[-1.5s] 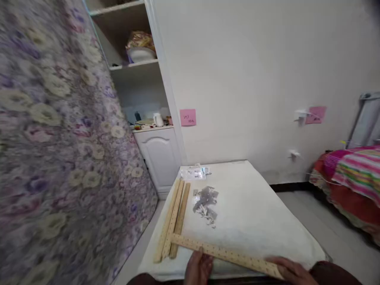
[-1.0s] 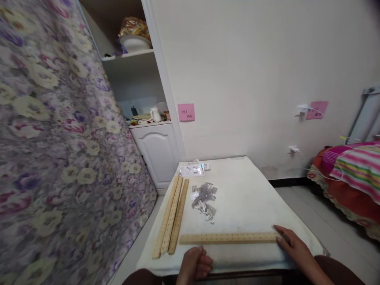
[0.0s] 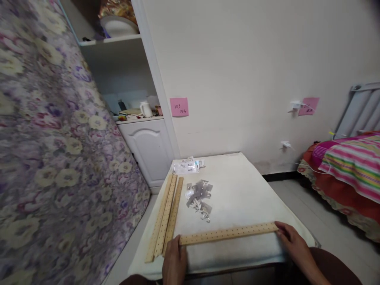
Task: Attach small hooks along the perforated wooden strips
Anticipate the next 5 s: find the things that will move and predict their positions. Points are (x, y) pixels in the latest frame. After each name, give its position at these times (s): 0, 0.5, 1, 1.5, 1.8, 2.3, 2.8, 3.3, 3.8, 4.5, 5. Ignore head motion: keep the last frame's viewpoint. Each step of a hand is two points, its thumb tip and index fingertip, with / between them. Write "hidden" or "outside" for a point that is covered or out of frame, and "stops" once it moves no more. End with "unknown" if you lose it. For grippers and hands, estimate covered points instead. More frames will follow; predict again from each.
small white adhesive hook: (206, 219) (206, 219) (206, 219) (208, 215) (208, 216) (209, 222) (198, 236) (193, 247) (195, 254) stops
left hand: (182, 247)/(181, 237) (182, 251)/(180, 237) (182, 254)/(180, 239) (182, 254)/(180, 239) (182, 254)/(180, 239) (182, 255)/(181, 241) (186, 239)/(192, 245) (190, 247)/(191, 251) (191, 249)/(195, 250) (189, 251)/(192, 249) (191, 255)/(192, 251)
right hand: (280, 231)/(276, 224) (216, 219)/(214, 218) (209, 212)/(208, 213) (210, 217)/(210, 215) (210, 221)/(211, 220) (211, 221)/(213, 223) (199, 233)/(202, 233) (197, 242)/(197, 242) (192, 249)/(196, 247) stops

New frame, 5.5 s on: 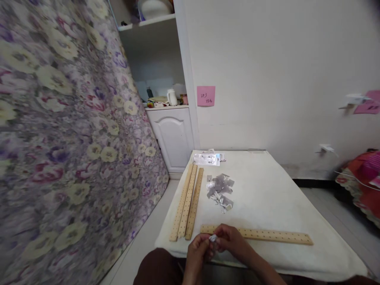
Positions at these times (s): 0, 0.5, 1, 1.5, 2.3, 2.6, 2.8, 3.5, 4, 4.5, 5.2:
small white adhesive hook: (213, 238) (207, 233) (202, 226) (202, 225) (205, 225) (205, 223) (205, 223) (205, 222) (205, 222) (205, 223) (210, 213)
left hand: (211, 238)/(212, 241) (207, 239)/(207, 239) (203, 242)/(201, 232) (202, 236)/(204, 231) (203, 234)/(207, 228) (203, 234)/(207, 228) (203, 233)/(207, 227) (202, 233)/(204, 226) (202, 235)/(206, 229) (201, 234)/(204, 229) (201, 239)/(198, 229)
right hand: (216, 242)/(216, 239) (211, 231)/(209, 229) (207, 224)/(204, 225) (208, 223)/(205, 224) (210, 222)/(206, 224) (210, 227)/(207, 224) (210, 230)/(206, 223) (209, 230)/(205, 223) (209, 230)/(205, 224) (208, 231)/(204, 221) (257, 240)/(249, 231)

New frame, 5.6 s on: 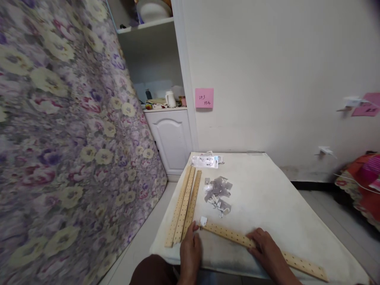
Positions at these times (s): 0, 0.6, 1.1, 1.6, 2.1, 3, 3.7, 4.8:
small white adhesive hook: hidden hidden (227, 214) (228, 226) (222, 236) (219, 238) (219, 245) (216, 240)
left hand: (196, 234)/(195, 223) (198, 233)/(197, 223) (199, 235)/(198, 224) (218, 241)/(216, 230) (221, 239)/(221, 244) (217, 238)/(215, 239) (219, 247)/(221, 239) (216, 237)/(213, 241)
right hand: (254, 250)/(247, 241) (240, 225)/(236, 220) (232, 215)/(230, 216) (232, 227)/(232, 229) (225, 233)/(224, 233) (221, 236)/(220, 237) (217, 254)/(211, 232) (221, 245)/(219, 238)

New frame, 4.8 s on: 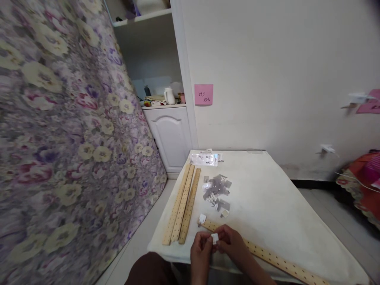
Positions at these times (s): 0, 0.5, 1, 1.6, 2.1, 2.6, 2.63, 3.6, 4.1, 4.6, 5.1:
small white adhesive hook: (214, 238) (213, 224) (213, 222) (213, 221) (213, 222) (214, 221) (215, 221) (215, 219) (216, 222) stops
left hand: (214, 236)/(211, 240) (214, 231)/(212, 229) (214, 232)/(214, 230) (214, 231)/(214, 232) (215, 234)/(212, 229) (214, 232)/(213, 229) (214, 232)/(213, 229) (215, 232)/(214, 228) (215, 231)/(214, 228) (215, 232)/(213, 227) (214, 231)/(214, 231)
right hand: (219, 243)/(217, 237) (221, 227)/(214, 223) (221, 225)/(214, 222) (220, 225)/(213, 221) (220, 224)/(214, 222) (220, 224)/(214, 221) (220, 224)/(214, 221) (217, 226)/(214, 222) stops

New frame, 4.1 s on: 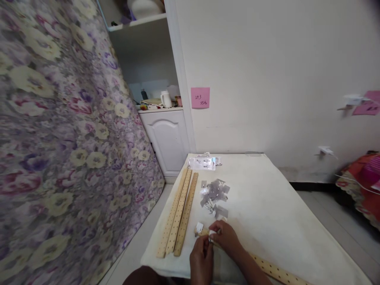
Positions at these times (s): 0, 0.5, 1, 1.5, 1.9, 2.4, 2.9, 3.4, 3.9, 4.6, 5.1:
perforated wooden strip: (247, 255) (247, 255) (247, 255) (247, 255) (247, 255) (252, 257) (249, 254) (245, 252) (242, 247) stops
small white adhesive hook: (211, 235) (212, 235) (212, 235) (213, 236) (213, 235) (214, 234) (207, 226) stops
right hand: (214, 235)/(211, 229) (215, 233)/(212, 230) (215, 235)/(212, 230) (215, 235)/(213, 230) (221, 232)/(216, 228) (226, 249)/(222, 235) (245, 257)/(240, 249) (242, 253)/(239, 248) (234, 247)/(232, 240) (227, 225)/(221, 217) (226, 223)/(225, 219)

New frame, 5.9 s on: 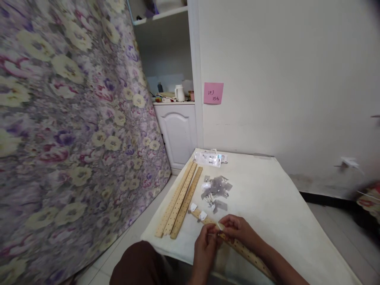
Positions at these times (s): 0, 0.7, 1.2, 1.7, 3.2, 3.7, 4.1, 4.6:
small white adhesive hook: (220, 226) (223, 235) (223, 240) (221, 234) (217, 236) (217, 231) (214, 225) (216, 226)
left hand: (217, 233)/(217, 227) (226, 244)/(224, 242) (229, 244)/(228, 246) (222, 241)/(221, 243) (219, 239)/(215, 234) (220, 235)/(215, 233) (215, 229)/(213, 228) (213, 232)/(214, 230)
right hand: (223, 230)/(221, 226) (222, 239)/(226, 236) (224, 232)/(224, 236) (221, 229)/(221, 228) (223, 241)/(220, 232) (224, 234)/(218, 227) (221, 226)/(213, 221) (222, 226)/(214, 221)

